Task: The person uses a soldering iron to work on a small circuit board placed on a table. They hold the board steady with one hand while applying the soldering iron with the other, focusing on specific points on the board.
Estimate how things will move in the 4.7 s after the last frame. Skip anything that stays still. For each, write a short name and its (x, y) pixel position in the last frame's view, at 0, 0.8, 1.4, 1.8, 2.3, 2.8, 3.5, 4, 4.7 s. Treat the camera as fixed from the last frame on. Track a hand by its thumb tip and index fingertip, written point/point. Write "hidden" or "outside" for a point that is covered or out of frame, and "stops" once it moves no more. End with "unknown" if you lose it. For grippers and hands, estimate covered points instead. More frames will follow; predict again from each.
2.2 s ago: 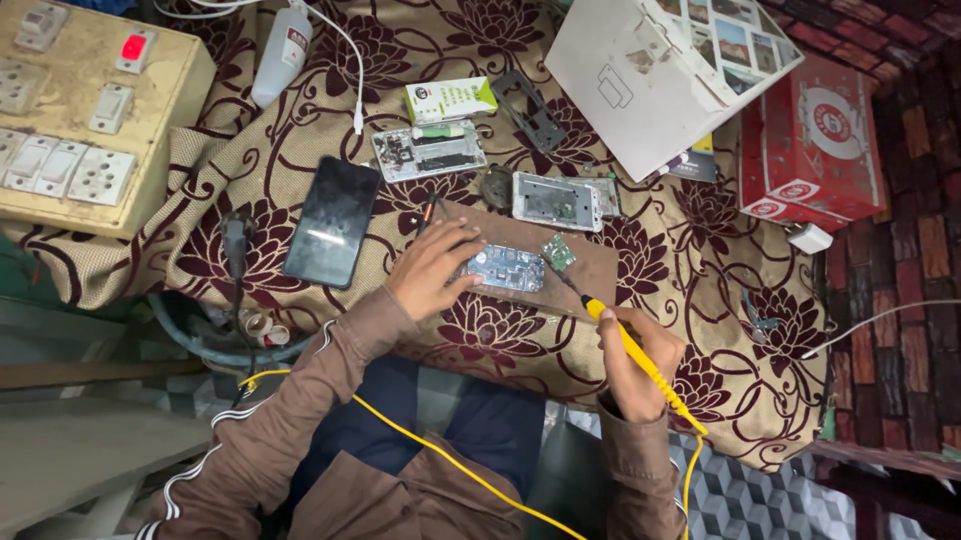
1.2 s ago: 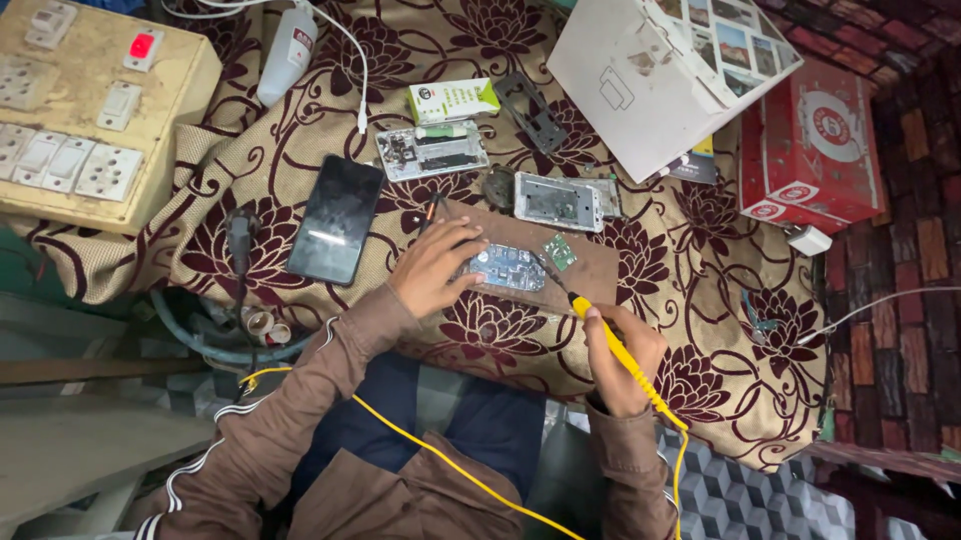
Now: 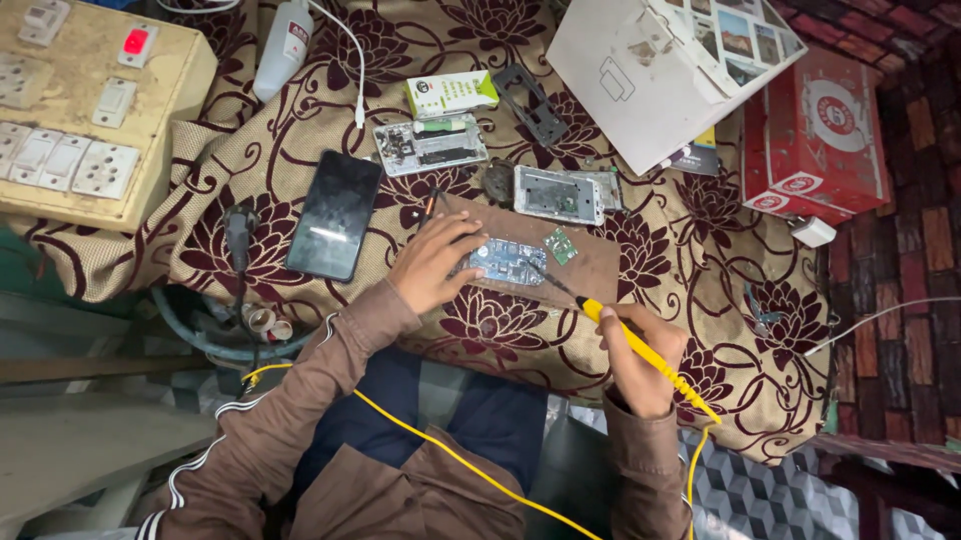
right hand: (609, 310)/(604, 310) (604, 319)/(601, 320) (605, 317)/(602, 324) (595, 327)/(595, 325) (614, 312)/(604, 334) (605, 320)/(604, 322) (609, 318)/(603, 329) (602, 321)/(597, 326) (600, 323)/(598, 325)

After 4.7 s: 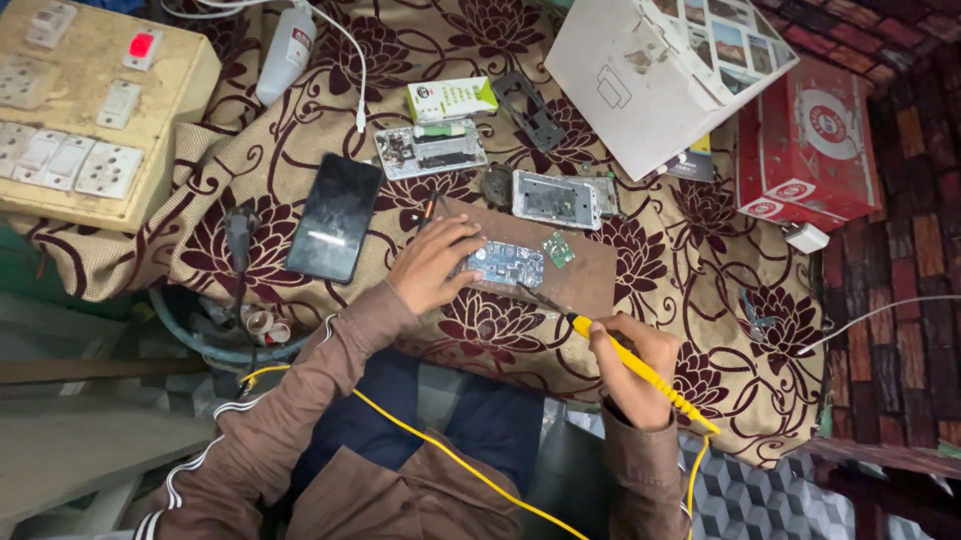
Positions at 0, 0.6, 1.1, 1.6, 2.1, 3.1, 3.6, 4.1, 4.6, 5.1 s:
black and orange screwdriver: (429, 210) (429, 210) (429, 210) (429, 210) (429, 210) (429, 210) (429, 210) (433, 197) (436, 185) (426, 208)
left hand: (478, 276)/(479, 242) (479, 277)/(481, 242) (479, 277)/(480, 243) (479, 277)/(481, 243) (480, 278)/(482, 243) (479, 278)/(482, 243) (479, 279)/(481, 244) (436, 198)/(436, 193) (443, 192)/(443, 168) (496, 275)/(502, 229)

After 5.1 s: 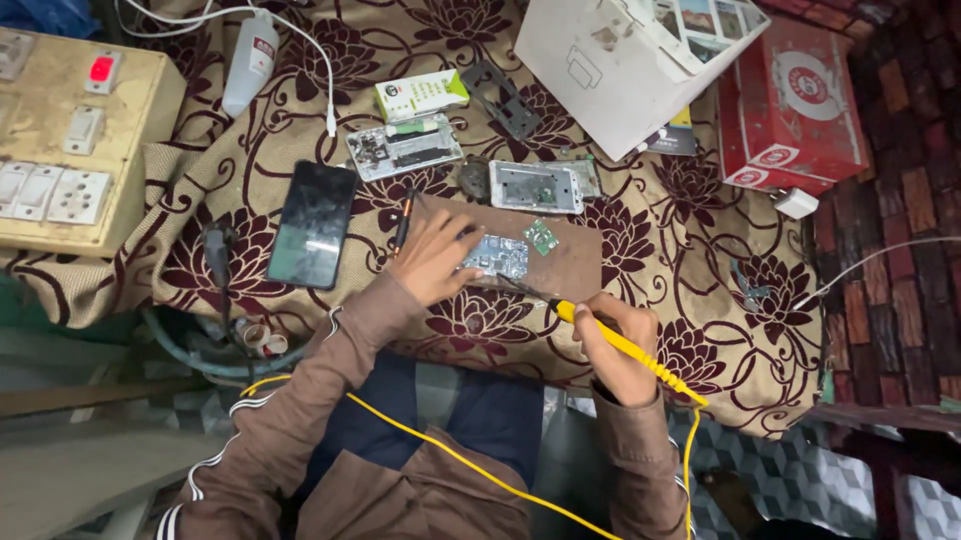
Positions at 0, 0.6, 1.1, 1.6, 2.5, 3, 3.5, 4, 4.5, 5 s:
yellow soldering iron: (602, 330) (588, 337) (594, 332) (586, 335) (575, 332) (581, 330) (587, 330) (596, 328) stops
right hand: (583, 308)/(577, 323) (566, 319)/(566, 313) (574, 312)/(572, 317) (564, 316)/(565, 321) (552, 315)/(553, 310) (561, 312)/(559, 310) (571, 305)/(566, 317) (577, 304)/(570, 309) (579, 303)/(574, 309) (577, 300)/(569, 317)

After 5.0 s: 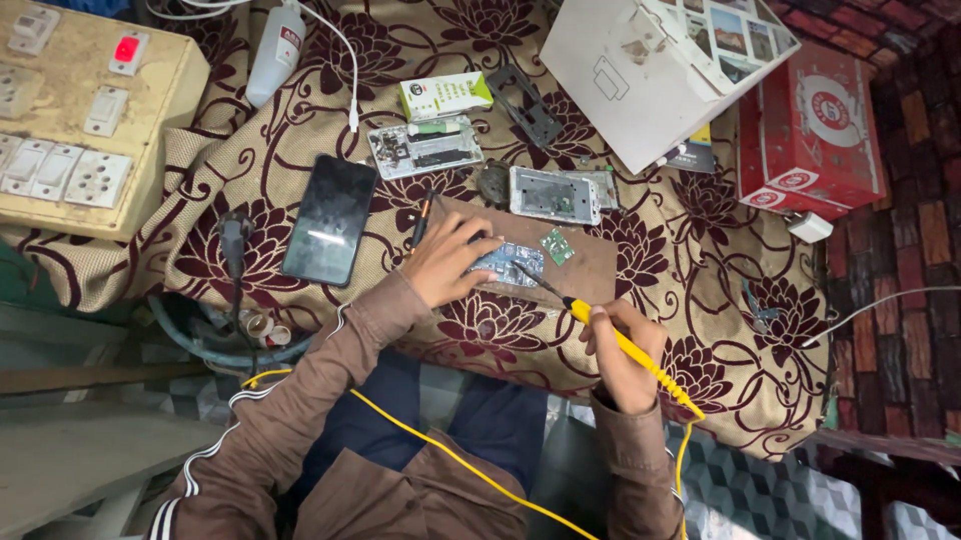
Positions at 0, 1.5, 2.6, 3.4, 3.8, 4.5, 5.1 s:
yellow soldering iron: (611, 334) (610, 340) (604, 339) (624, 330) (626, 333) (606, 343) (590, 346)
right hand: (597, 310)/(587, 325) (597, 314)/(592, 317) (585, 325)/(588, 314) (616, 304)/(601, 326) (614, 308)/(603, 315) (593, 316)/(587, 318) (577, 320)/(578, 318)

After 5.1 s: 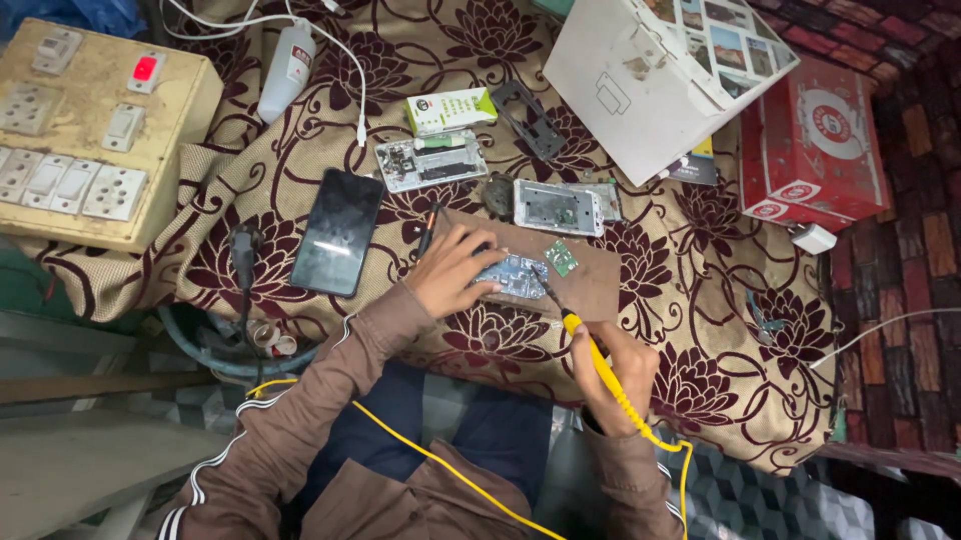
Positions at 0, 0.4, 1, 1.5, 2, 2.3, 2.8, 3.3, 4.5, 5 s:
yellow soldering iron: (593, 354) (585, 358) (585, 357) (583, 357) (593, 358) (591, 357) (605, 349) (626, 346) (621, 351) (609, 353)
right hand: (580, 328)/(581, 326) (567, 342)/(572, 326) (568, 337)/(575, 327) (567, 335)/(573, 327) (578, 331)/(578, 329) (575, 330)/(577, 326) (590, 322)/(589, 328) (611, 317)/(607, 328) (605, 323)/(604, 326) (587, 331)/(593, 325)

